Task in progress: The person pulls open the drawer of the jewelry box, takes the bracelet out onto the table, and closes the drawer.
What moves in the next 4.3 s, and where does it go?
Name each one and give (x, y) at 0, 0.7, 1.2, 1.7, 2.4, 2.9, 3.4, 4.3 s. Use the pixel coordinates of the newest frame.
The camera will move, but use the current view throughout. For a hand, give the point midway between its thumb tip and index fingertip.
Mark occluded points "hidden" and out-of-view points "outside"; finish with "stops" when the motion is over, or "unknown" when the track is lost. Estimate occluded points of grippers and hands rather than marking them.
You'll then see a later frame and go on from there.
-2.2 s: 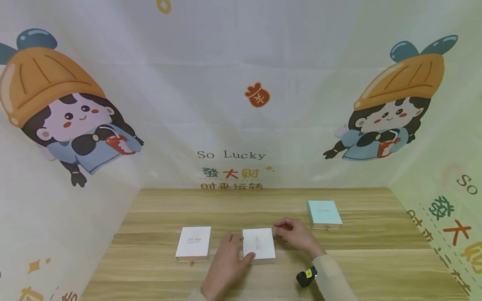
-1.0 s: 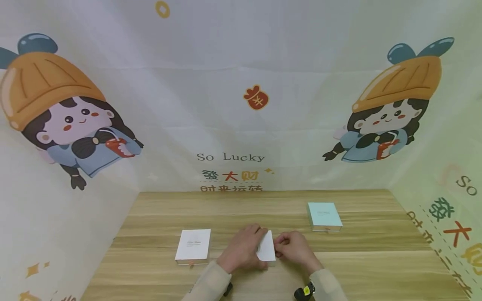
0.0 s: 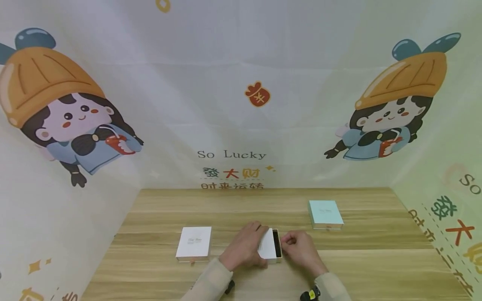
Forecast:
right hand: (273, 239) (278, 238) (284, 238) (287, 238) (291, 238) (293, 238) (292, 236) (275, 235)

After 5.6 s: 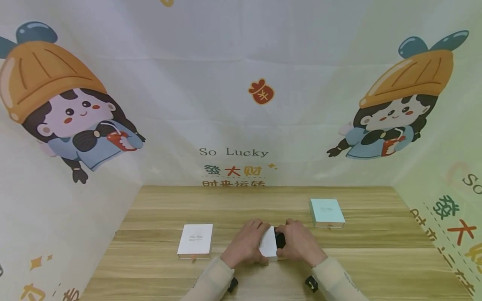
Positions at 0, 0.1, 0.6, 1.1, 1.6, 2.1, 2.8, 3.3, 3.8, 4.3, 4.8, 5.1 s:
silver bangle bracelet: (284, 241) (284, 241) (285, 240) (287, 244) (278, 268) (266, 294) (268, 295) stops
right hand: (269, 235) (269, 235) (270, 234) (273, 236) (265, 258) (251, 289) (250, 293) (254, 283) (274, 250) (284, 221) (293, 223) (293, 233)

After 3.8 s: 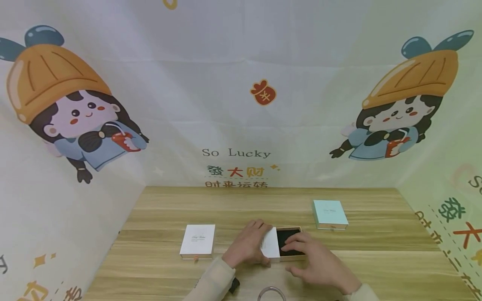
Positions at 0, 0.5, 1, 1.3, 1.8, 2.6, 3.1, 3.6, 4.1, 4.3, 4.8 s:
right hand: (276, 251) (286, 222) (296, 224) (295, 235) (296, 236) (292, 237) (291, 237) (284, 238) (273, 238) stops

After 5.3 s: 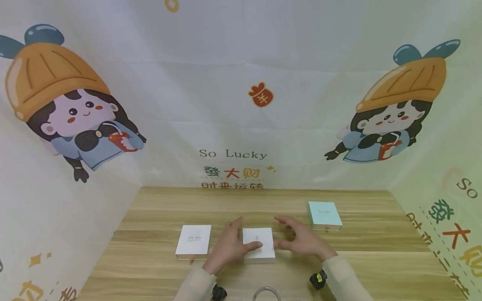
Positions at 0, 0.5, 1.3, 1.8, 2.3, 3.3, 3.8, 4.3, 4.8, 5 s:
left hand: (245, 224) (244, 238) (243, 238) (240, 234) (237, 226) (236, 223) (236, 221) (262, 206) (291, 200) (297, 199)
right hand: (266, 224) (261, 225) (260, 230) (263, 235) (262, 241) (260, 244) (271, 233) (296, 216) (319, 211) (323, 212)

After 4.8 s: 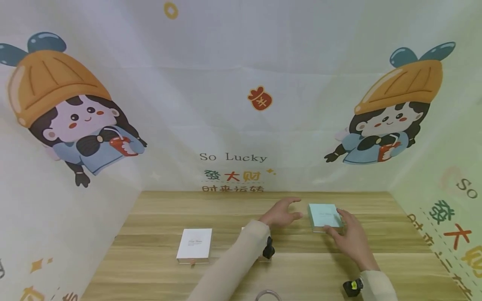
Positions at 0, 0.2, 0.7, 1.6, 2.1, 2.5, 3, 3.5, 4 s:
mint green jewelry box with drawer: (325, 217) (326, 217) (326, 217) (323, 217) (318, 220) (313, 224) (309, 226) stops
left hand: (291, 202) (298, 201) (304, 205) (302, 209) (296, 212) (291, 219) (289, 219) (288, 220) (295, 218)
right hand: (320, 213) (323, 214) (325, 218) (324, 219) (321, 217) (314, 216) (307, 212) (306, 210) (309, 212)

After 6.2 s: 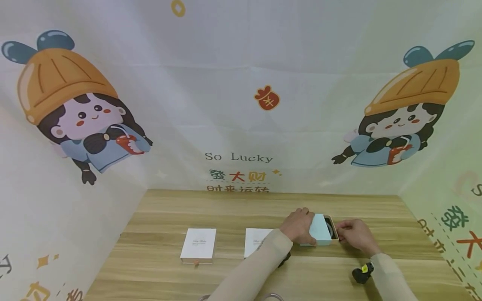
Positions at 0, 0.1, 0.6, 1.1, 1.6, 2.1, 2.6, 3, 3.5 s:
right hand: (324, 224) (326, 224) (330, 224) (334, 223) (341, 223) (340, 222) (332, 218) (321, 223) (317, 223)

